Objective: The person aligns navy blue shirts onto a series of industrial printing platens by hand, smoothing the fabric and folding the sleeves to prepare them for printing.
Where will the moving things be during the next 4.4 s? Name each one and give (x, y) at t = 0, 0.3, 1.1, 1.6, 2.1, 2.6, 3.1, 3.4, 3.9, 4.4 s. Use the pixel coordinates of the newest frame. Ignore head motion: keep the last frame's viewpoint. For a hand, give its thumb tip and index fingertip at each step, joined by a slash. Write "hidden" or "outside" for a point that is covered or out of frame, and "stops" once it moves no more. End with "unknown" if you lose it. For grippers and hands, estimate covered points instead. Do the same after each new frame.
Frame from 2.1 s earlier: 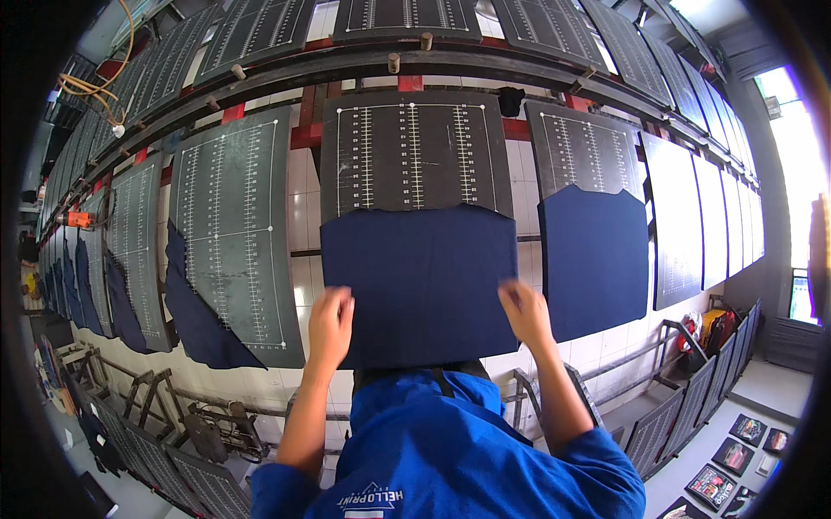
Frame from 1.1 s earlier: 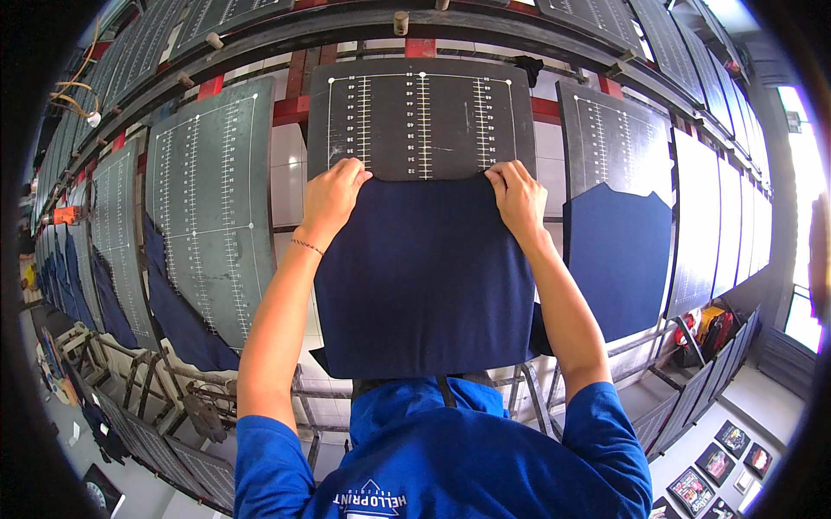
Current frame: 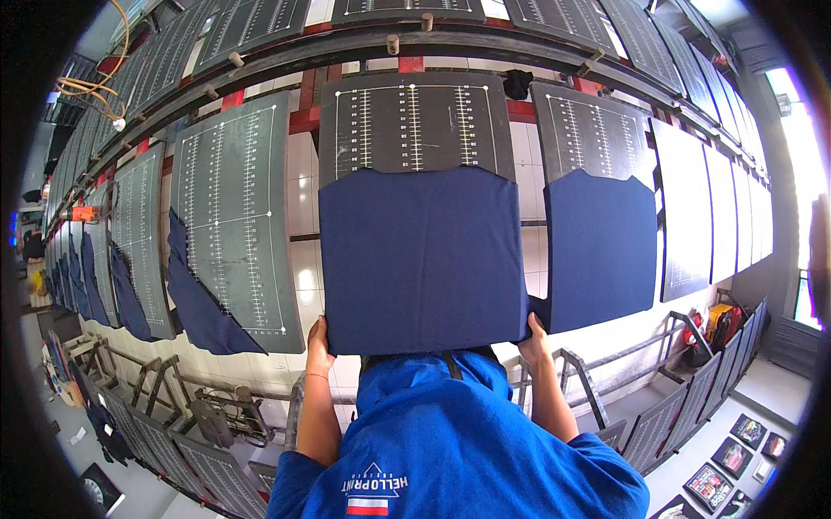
navy blue shirt panel: (199, 305) (199, 305) (199, 305) (199, 305) (199, 305) (199, 305) (199, 305) (199, 305) (191, 301) (150, 324)
left hand: (320, 316)/(335, 314) (317, 315)/(332, 312) (328, 368)/(340, 370) (355, 406)/(368, 407) (400, 323)/(373, 298) (459, 264)/(441, 231) (381, 193)/(353, 168) (417, 369)/(428, 348) (193, 322)/(184, 316) (165, 382)/(165, 369)
right hand: (531, 314)/(519, 308) (528, 318)/(519, 313) (401, 301)/(391, 260) (349, 230)/(357, 182) (395, 214)/(409, 174) (471, 211)/(478, 173) (478, 319)/(498, 284) (393, 194)/(429, 163) (243, 331)/(246, 323) (174, 309)/(170, 301)

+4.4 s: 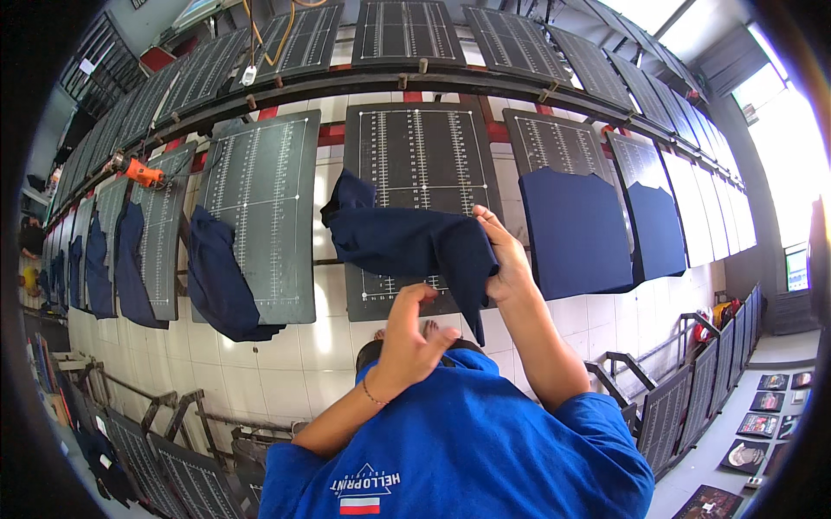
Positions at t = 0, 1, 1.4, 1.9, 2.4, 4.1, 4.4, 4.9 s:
navy blue shirt panel: (415, 243) (446, 67) (434, 69) (444, 186) (424, 225) (424, 280) (430, 242) (429, 236)
left hand: (445, 312)/(433, 301) outside outside (268, 286)/(279, 279) (338, 330)/(337, 325) (335, 364)/(338, 369) (373, 220)/(369, 203) (387, 186)/(377, 188)
right hand: (481, 218)/(475, 211) (673, 94)/(673, 68) (672, 40)/(670, 16) (616, 280)/(609, 251) (529, 304)/(526, 294) (526, 343)/(524, 346) (492, 213)/(495, 199) (474, 183)/(478, 184)

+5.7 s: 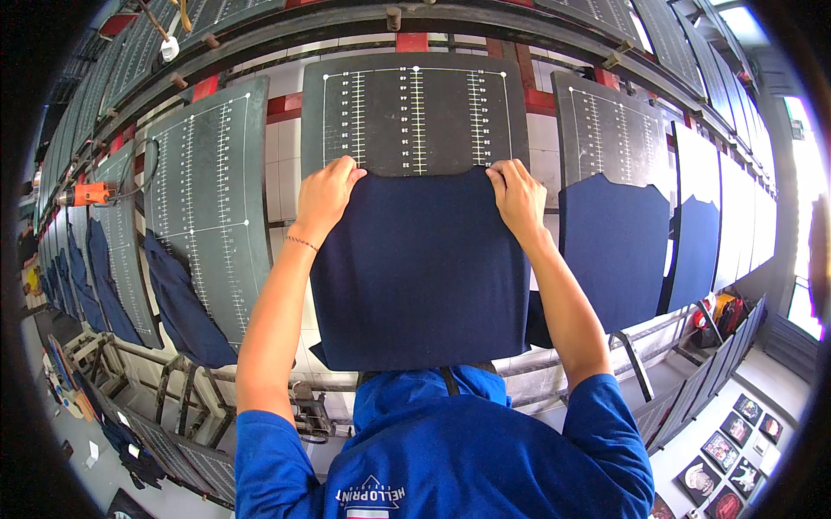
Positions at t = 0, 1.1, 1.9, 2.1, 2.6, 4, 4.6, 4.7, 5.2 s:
left hand: (365, 172)/(348, 173) (315, 314)/(336, 311) (314, 330)/(331, 328) (312, 348)/(328, 347) (337, 406)/(348, 405) (382, 206)/(352, 173) (298, 358)/(304, 344) (224, 338)/(226, 334) (176, 349)/(170, 344)
right hand: (491, 172)/(498, 171) (528, 304)/(511, 301) (419, 245)/(431, 198) (403, 357)/(382, 316) (351, 272)/(350, 222) (474, 363)/(486, 326) (307, 224)/(343, 189) (278, 265)/(302, 235) (189, 352)/(196, 351)

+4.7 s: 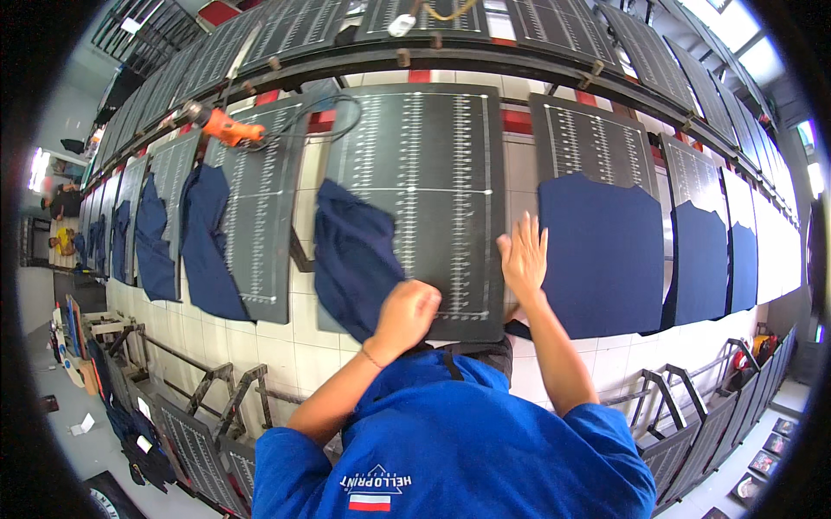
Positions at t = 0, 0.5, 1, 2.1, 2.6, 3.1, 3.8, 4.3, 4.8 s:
navy blue shirt panel: (356, 262) (350, 267) (388, 324) (391, 162) (459, 280) (434, 217) (382, 234) (388, 241) (411, 259)
left hand: (435, 300)/(433, 299) (337, 315)/(336, 306) (282, 266)/(273, 246) (225, 7)/outside (297, 107)/(300, 100) (358, 277)/(358, 279) (305, 299)/(312, 303) (300, 304)/(304, 313) (320, 327)/(323, 317)
right hand: (500, 239)/(527, 217) (364, 319)/(370, 320) (511, 363)/(515, 325) (603, 263)/(623, 245) (427, 426)/(436, 413) (513, 244)/(517, 245) (470, 305)/(494, 290) (496, 279)/(503, 284) (510, 340)/(512, 337)

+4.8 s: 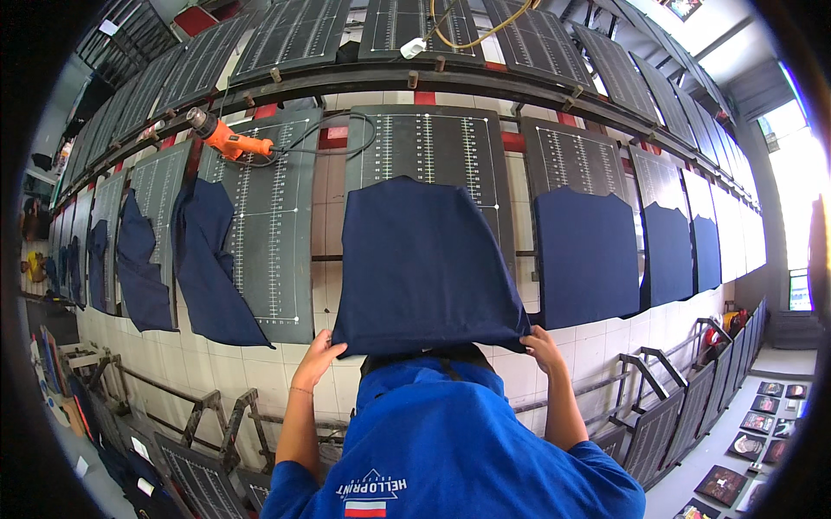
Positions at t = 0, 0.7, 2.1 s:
left hand: (344, 343)/(343, 333) (346, 288)/(332, 279) (574, 421)/(582, 410)
right hand: (520, 333)/(519, 331) (506, 293)/(517, 288) (504, 233)/(506, 212)

